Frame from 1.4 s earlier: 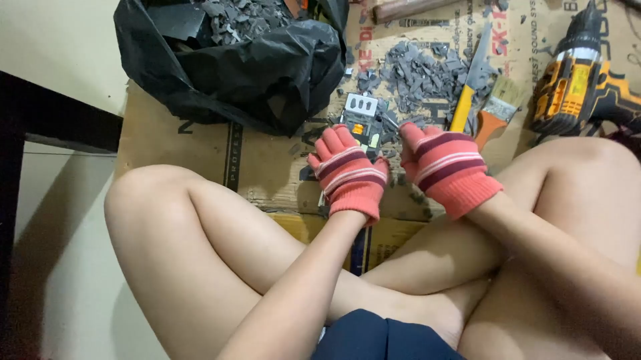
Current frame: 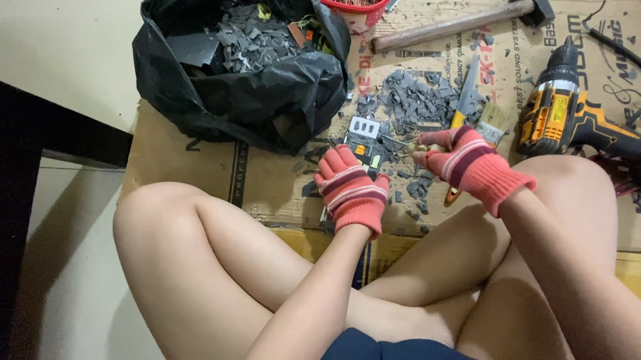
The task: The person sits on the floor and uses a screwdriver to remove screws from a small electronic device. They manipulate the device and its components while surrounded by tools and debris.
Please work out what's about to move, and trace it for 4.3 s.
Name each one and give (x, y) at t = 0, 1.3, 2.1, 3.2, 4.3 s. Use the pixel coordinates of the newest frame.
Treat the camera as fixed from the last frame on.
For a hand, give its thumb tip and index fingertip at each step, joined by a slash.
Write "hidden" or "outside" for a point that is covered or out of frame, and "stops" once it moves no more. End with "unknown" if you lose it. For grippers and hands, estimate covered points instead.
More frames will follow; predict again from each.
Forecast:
small screwdriver with yellowish handle: (413, 147) (396, 135) (385, 125) (380, 146) (412, 118)
right hand: (413, 158)/(412, 142) (407, 132)/(407, 124) (408, 131)/(407, 127) (384, 165)/(390, 152) (411, 129)/(401, 141)

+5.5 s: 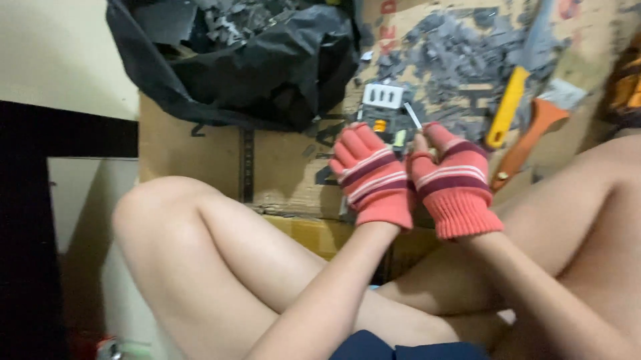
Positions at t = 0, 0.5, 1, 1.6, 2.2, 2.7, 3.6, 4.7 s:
small screwdriver with yellowish handle: (421, 131) (410, 85) (440, 88) (443, 126) stops
small dark gray fragment: hidden hidden hidden (444, 58) (466, 136) (509, 167) (498, 171) (455, 180)
gray-coated circuit board device: (382, 126) (373, 123) (380, 126) (381, 126) (371, 139) stops
left hand: (376, 139)/(357, 132) (363, 139)/(356, 133) (410, 155)/(355, 130) (407, 161)/(355, 130) (471, 136)/(460, 119) (495, 180)/(513, 162) (489, 175)/(492, 162) (438, 195)/(439, 175)
right hand: (417, 145)/(417, 132) (410, 84)/(413, 78) (449, 92)/(453, 78) (426, 75)/(430, 60) (460, 136)/(471, 118) (508, 172)/(512, 151) (507, 180)/(510, 158) (451, 185)/(460, 188)

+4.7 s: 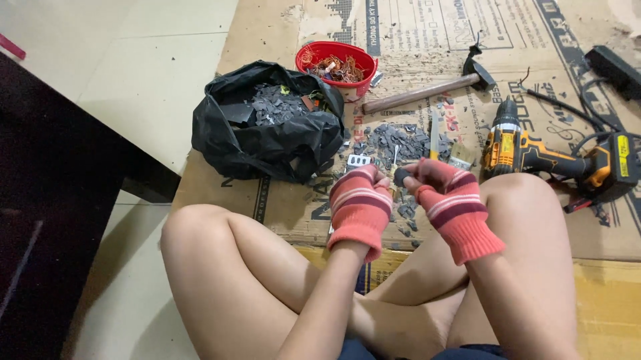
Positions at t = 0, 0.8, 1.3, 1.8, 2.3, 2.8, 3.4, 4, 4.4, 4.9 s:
small dark gray fragment: (402, 177) (424, 178) (423, 187) (394, 207) (405, 199) hidden hidden hidden hidden hidden
gray-coated circuit board device: (356, 167) (356, 167) (356, 167) (356, 167) (356, 167) (356, 167) (356, 167) (357, 183) stops
left hand: (395, 189)/(395, 182) (423, 174)/(421, 169) (436, 201)/(434, 194) (412, 217)/(407, 212) (412, 218)/(414, 211) (409, 220)/(413, 210) (394, 199)/(389, 193) (373, 206)/(356, 190) (374, 203)/(345, 174) (376, 198)/(343, 171)
right hand: (400, 180)/(405, 182) (427, 175)/(430, 176) (430, 182)/(422, 201) (396, 217)/(405, 216) (410, 193)/(407, 208) (408, 201)/(404, 214) (431, 172)/(422, 172) (403, 192)/(397, 199) (390, 174)/(400, 174) (402, 185)/(400, 178)

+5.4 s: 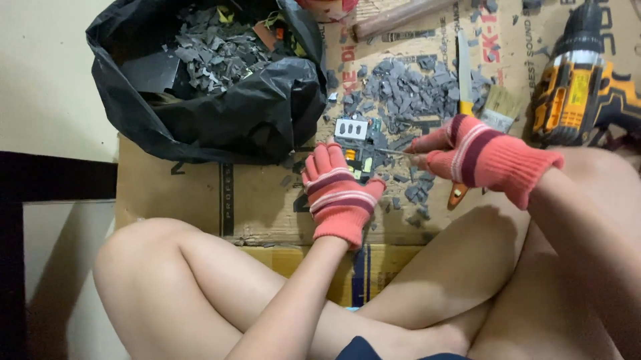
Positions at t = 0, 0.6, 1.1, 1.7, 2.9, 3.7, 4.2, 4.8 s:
small screwdriver with yellowish handle: (411, 155) (394, 157) (390, 158) (413, 162) (381, 167) (388, 153) (394, 168) (391, 150)
right hand: (414, 166)/(405, 159) (400, 176)/(388, 157) (394, 184)/(396, 168) (408, 173)/(410, 163) (376, 184)/(377, 170) (398, 186)/(399, 170) (392, 158)/(387, 166) (396, 165)/(405, 163)

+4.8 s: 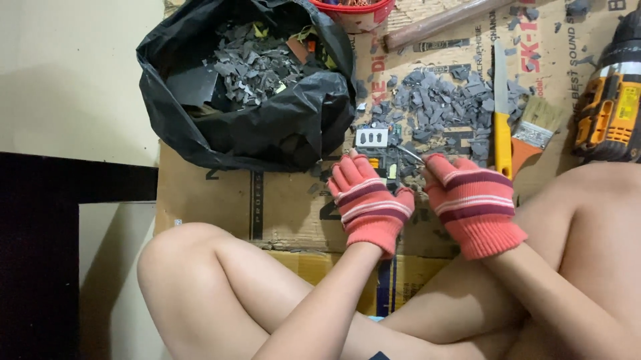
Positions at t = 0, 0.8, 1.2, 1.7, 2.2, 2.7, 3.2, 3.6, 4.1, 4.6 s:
small screwdriver with yellowish handle: (422, 161) (429, 161) (417, 170) (418, 165) (414, 167) (401, 163) (408, 154) (401, 150) (418, 165) (421, 159)
left hand: (400, 195)/(355, 156) (404, 193)/(355, 154) (407, 192)/(357, 154) (405, 191)/(357, 152) (409, 194)/(359, 155) (366, 162)/(357, 151) (409, 190)/(358, 153) (400, 193)/(354, 156) (408, 193)/(359, 156) (405, 190)/(355, 154)
right hand: (426, 176)/(436, 174) (430, 176)/(426, 153) (421, 181)/(418, 169) (416, 177)/(419, 163) (415, 171)/(417, 161) (395, 180)/(401, 165) (414, 171)/(414, 156) (412, 150)/(408, 151) (415, 177)/(412, 157) (426, 165)/(419, 151)

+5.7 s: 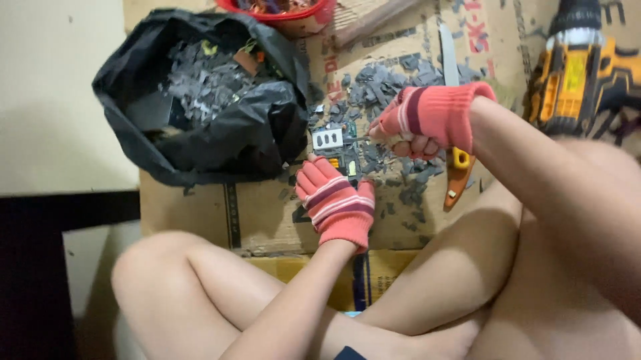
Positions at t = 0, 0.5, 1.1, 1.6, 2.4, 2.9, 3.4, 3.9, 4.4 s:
small screwdriver with yellowish handle: (369, 138) (349, 140) (348, 148) (347, 155) (351, 149) (357, 152) (374, 148) (364, 169) (353, 162)
left hand: (364, 188)/(315, 159) (367, 183)/(314, 161) (365, 176)/(319, 163) (349, 166)/(314, 160) (364, 182)/(311, 164) (335, 173)/(312, 164) (367, 182)/(310, 159) (332, 166)/(308, 159) (364, 173)/(320, 158)
right hand: (384, 136)/(376, 147) (362, 146)/(358, 136) (373, 148)/(378, 148) (355, 174)/(356, 162) (355, 155)/(351, 133) (360, 157)/(352, 139) (367, 166)/(366, 145) (379, 173)/(363, 165) (361, 159)/(357, 169)

